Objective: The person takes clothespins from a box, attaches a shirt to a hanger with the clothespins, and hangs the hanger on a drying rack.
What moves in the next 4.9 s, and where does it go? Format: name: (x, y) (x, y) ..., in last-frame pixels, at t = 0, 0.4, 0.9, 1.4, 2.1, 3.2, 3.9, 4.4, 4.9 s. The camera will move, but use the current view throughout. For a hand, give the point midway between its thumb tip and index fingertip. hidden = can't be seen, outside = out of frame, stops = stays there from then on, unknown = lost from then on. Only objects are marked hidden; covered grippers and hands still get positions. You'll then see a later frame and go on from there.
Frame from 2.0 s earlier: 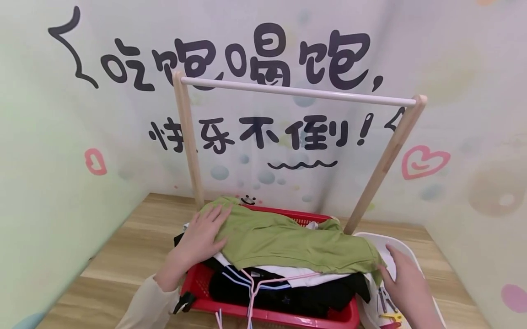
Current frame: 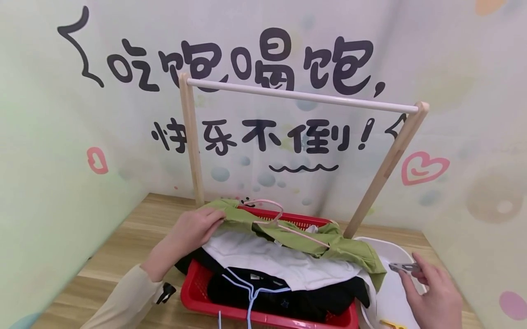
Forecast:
green T-shirt: (290, 238) (291, 237) (288, 233) (311, 241) (306, 242) (291, 237) stops
pink hanger: (276, 223) (278, 218) (280, 216) (283, 212) (286, 220) (281, 215) stops
grey clothespin: (404, 269) (355, 248) (293, 240) (247, 229) (234, 219) (240, 212) stops
right hand: (406, 262) (360, 244) (297, 236) (251, 226) (234, 216) (321, 236) (384, 277) (384, 316) (385, 323)

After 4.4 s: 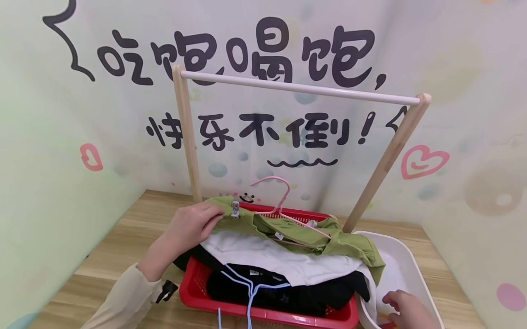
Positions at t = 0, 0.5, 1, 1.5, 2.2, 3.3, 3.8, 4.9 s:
green T-shirt: (288, 233) (288, 233) (288, 232) (288, 232) (289, 233) (289, 233) (289, 233) (312, 203)
pink hanger: (278, 211) (278, 211) (278, 211) (278, 211) (277, 212) (277, 212) (277, 206) (324, 132)
grey clothespin: (236, 209) (235, 209) (236, 210) (235, 210) (235, 211) (234, 212) (235, 205) (277, 129)
yellow clothespin: (386, 316) (390, 317) (387, 312) (400, 297) (375, 247) (349, 240) (354, 237) (403, 191)
left hand: (222, 217) (222, 217) (222, 217) (222, 218) (222, 218) (222, 219) (223, 213) (262, 139)
right hand: (383, 310) (384, 317) (379, 312) (394, 297) (380, 250) (348, 242) (358, 248) (408, 204)

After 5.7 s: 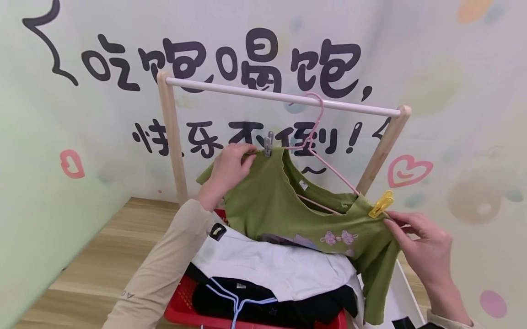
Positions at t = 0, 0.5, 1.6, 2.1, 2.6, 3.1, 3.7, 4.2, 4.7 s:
light blue hanger: (238, 300) (238, 300) (238, 300) (238, 300) (241, 297) (241, 296) (241, 294) (243, 284) (252, 246)
left hand: (255, 153) (235, 176) (196, 258) (197, 262) (198, 262) (198, 261) (197, 260) (201, 251) (205, 233)
right hand: (387, 218) (399, 230) (369, 327) (365, 326) (363, 325) (367, 328) outside (373, 315) (403, 287)

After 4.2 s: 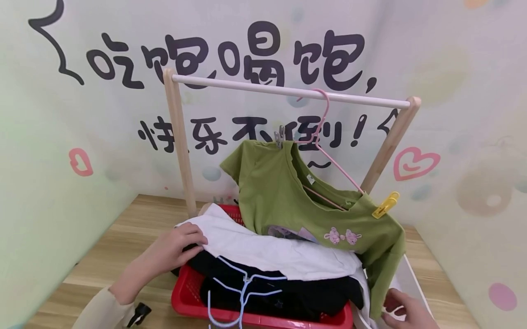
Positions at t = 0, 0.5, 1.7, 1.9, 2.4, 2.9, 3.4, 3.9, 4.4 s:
white T-shirt: (278, 253) (278, 245) (273, 242) (266, 242) (298, 245) (289, 244) (288, 245) (290, 245) (301, 244)
light blue hanger: (248, 277) (256, 240) (268, 220) stops
red clothespin: hidden (408, 285) (304, 250) (282, 249) (238, 238) (218, 227) (216, 226) (215, 221) (217, 220)
left hand: (207, 246) (210, 228) stops
right hand: (379, 308) (409, 280) (306, 248) (285, 247) (238, 234) (215, 222) (213, 220) (218, 229) (259, 248)

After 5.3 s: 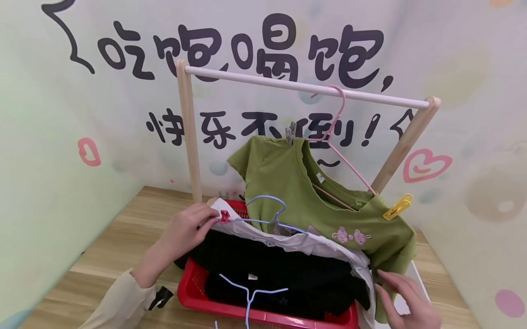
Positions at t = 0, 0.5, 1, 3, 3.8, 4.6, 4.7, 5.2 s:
yellow clothespin: hidden hidden hidden hidden (414, 304) (348, 244) (344, 243) (336, 240)
right hand: (378, 280) (390, 309) (400, 323) unknown

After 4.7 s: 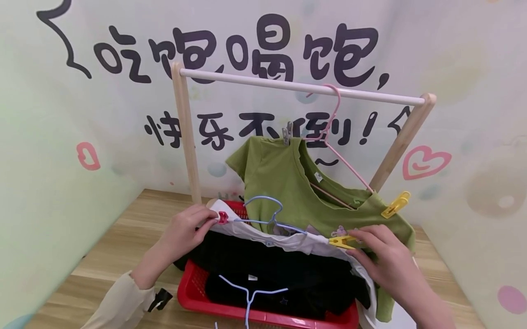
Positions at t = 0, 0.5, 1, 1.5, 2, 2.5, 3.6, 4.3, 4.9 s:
white T-shirt: (291, 242) (292, 243) (291, 243) (290, 243) (289, 237) (288, 227) (294, 208) (294, 201) (292, 204)
light blue hanger: (273, 222) (273, 223) (274, 221) (273, 223) (276, 213) (281, 183) (302, 133) (300, 120) (297, 125)
red clothespin: (223, 218) (224, 217) (224, 216) (224, 219) (225, 209) (228, 178) (249, 124) (252, 112) (250, 118)
yellow clothespin: (343, 242) (334, 239) (333, 239) (334, 243) (339, 235) (350, 208) (373, 165) (367, 150) (361, 154)
left hand: (217, 221) (217, 222) (218, 222) (218, 221) (220, 212) (222, 186) (240, 135) (242, 124) (241, 129)
right hand: (346, 244) (336, 240) (331, 237) (331, 245) (341, 240) (352, 223) (372, 181) (368, 165) (361, 170)

